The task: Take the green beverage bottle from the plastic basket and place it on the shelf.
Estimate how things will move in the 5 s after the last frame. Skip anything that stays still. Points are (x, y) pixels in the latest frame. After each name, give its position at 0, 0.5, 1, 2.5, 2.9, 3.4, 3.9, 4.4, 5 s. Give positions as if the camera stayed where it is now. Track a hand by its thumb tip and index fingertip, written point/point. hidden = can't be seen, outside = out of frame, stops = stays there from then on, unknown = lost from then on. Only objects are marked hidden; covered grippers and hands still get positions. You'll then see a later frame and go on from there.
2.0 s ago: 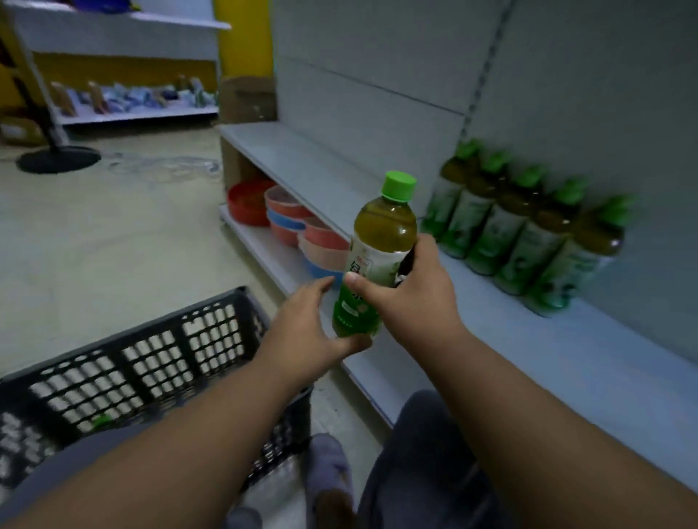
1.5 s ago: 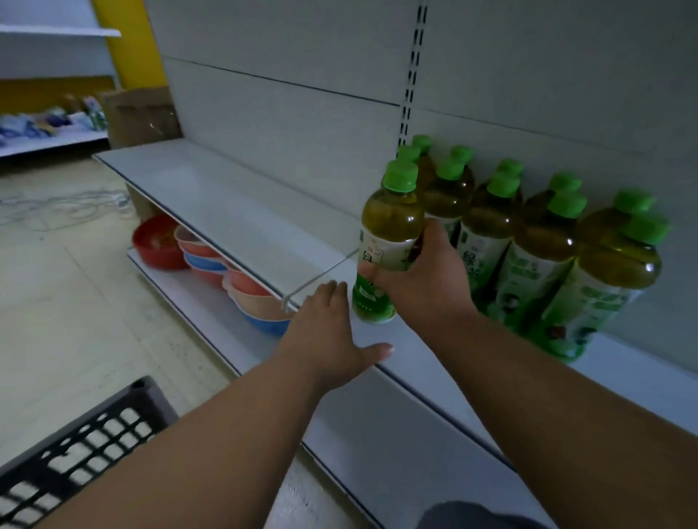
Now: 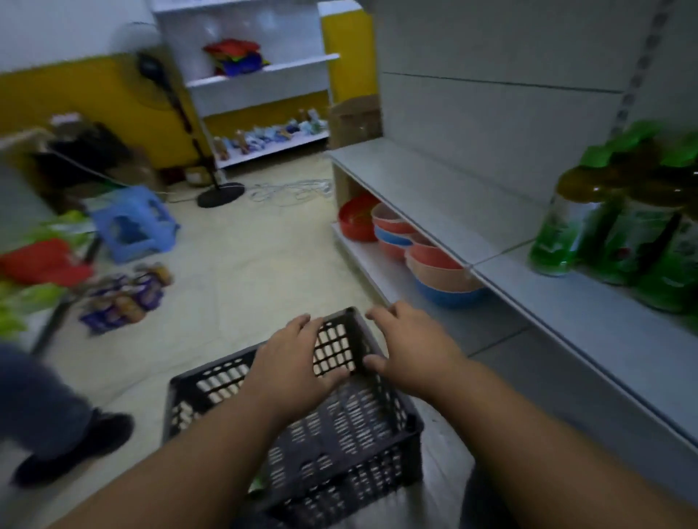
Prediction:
green tea bottle: (257, 482) (257, 482) (257, 482) (259, 358) (467, 318) (621, 234) (628, 229) (596, 208) (596, 208)
green tea bottle: (627, 158) (627, 158) (627, 158) (627, 158) (627, 158) (627, 158) (627, 158) (627, 158) (610, 170)
left hand: (351, 369)/(324, 313) (231, 468)/(203, 421) (244, 456)/(223, 442) (300, 432)/(252, 369) (459, 402)/(414, 317) (604, 328)/(564, 273) (597, 322)/(565, 271) (540, 275)/(526, 245) (548, 279)/(556, 230)
right hand: (362, 356)/(365, 313) (239, 449)/(245, 402) (237, 446)/(249, 422) (275, 371)/(293, 318) (430, 324)/(472, 269) (584, 250)/(639, 231) (589, 244)/(657, 227) (530, 225)/(553, 204) (602, 135)/(594, 137)

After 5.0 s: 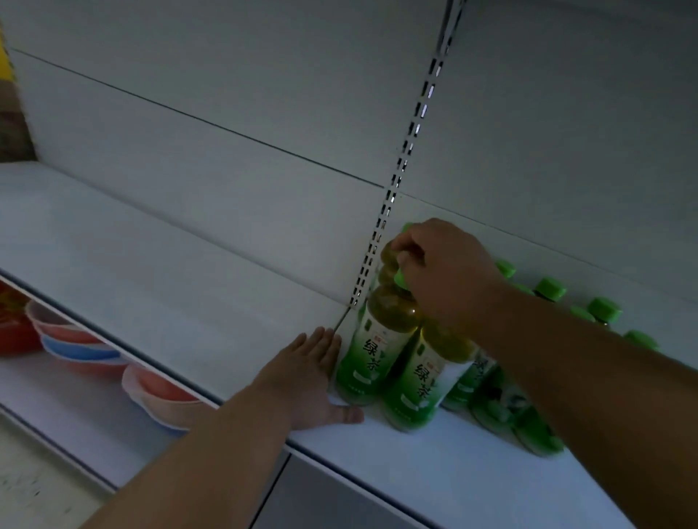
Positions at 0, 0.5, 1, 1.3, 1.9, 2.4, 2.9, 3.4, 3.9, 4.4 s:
green tea bottle: (397, 275) (386, 281) (372, 289) (372, 288) (383, 273) stops
left hand: (365, 415)/(342, 329) (365, 414)/(344, 332) (364, 416)/(344, 333) (363, 416)/(345, 334) (364, 414)/(346, 333) (364, 414)/(349, 335) (366, 408)/(350, 323) (451, 331)/(441, 219) (437, 339)/(434, 235) (433, 341)/(435, 236)
right hand: (404, 246)/(392, 244) (401, 253)/(399, 239) (390, 250)/(394, 234) (392, 252)/(395, 234) (383, 290)/(392, 272) (375, 286)/(398, 281) (391, 249)/(411, 254) (472, 258)/(470, 242) (448, 279)/(458, 263) (450, 256)/(464, 247)

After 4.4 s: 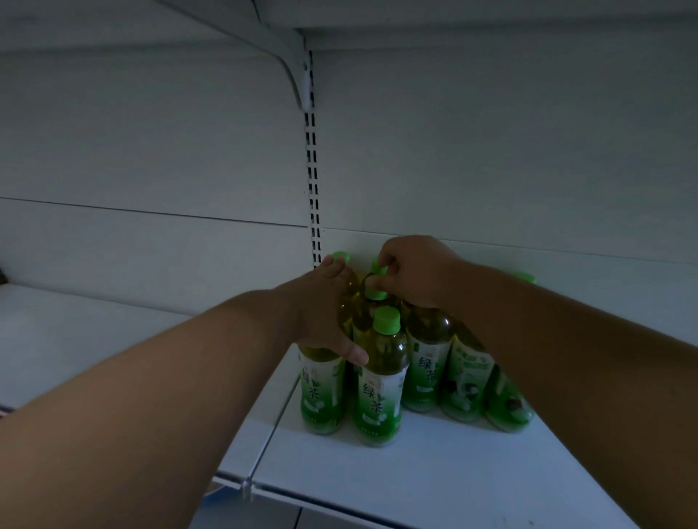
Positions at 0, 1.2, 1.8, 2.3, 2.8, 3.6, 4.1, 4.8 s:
green tea bottle: (369, 311) (385, 290) stops
green tea bottle: (467, 371) (467, 371) (467, 371) (467, 371) (472, 356) (482, 354) (497, 366) (497, 366)
green tea bottle: (508, 399) (508, 399) (508, 399) (508, 399) (508, 399) (508, 399) (508, 399) (505, 365)
left hand: (365, 361)/(355, 262) (384, 357)/(384, 250) (415, 370)/(400, 267) (420, 361)/(401, 265) (459, 352)/(447, 249) (478, 322)/(435, 260) (479, 325)/(441, 256) (496, 359)/(495, 258)
right hand: (362, 281)/(378, 267) (428, 287)/(421, 265) (425, 308)/(425, 285) (441, 307)/(441, 268) (480, 319)/(477, 291) (478, 313)/(484, 298) (501, 311)/(504, 280) (523, 324)/(520, 299)

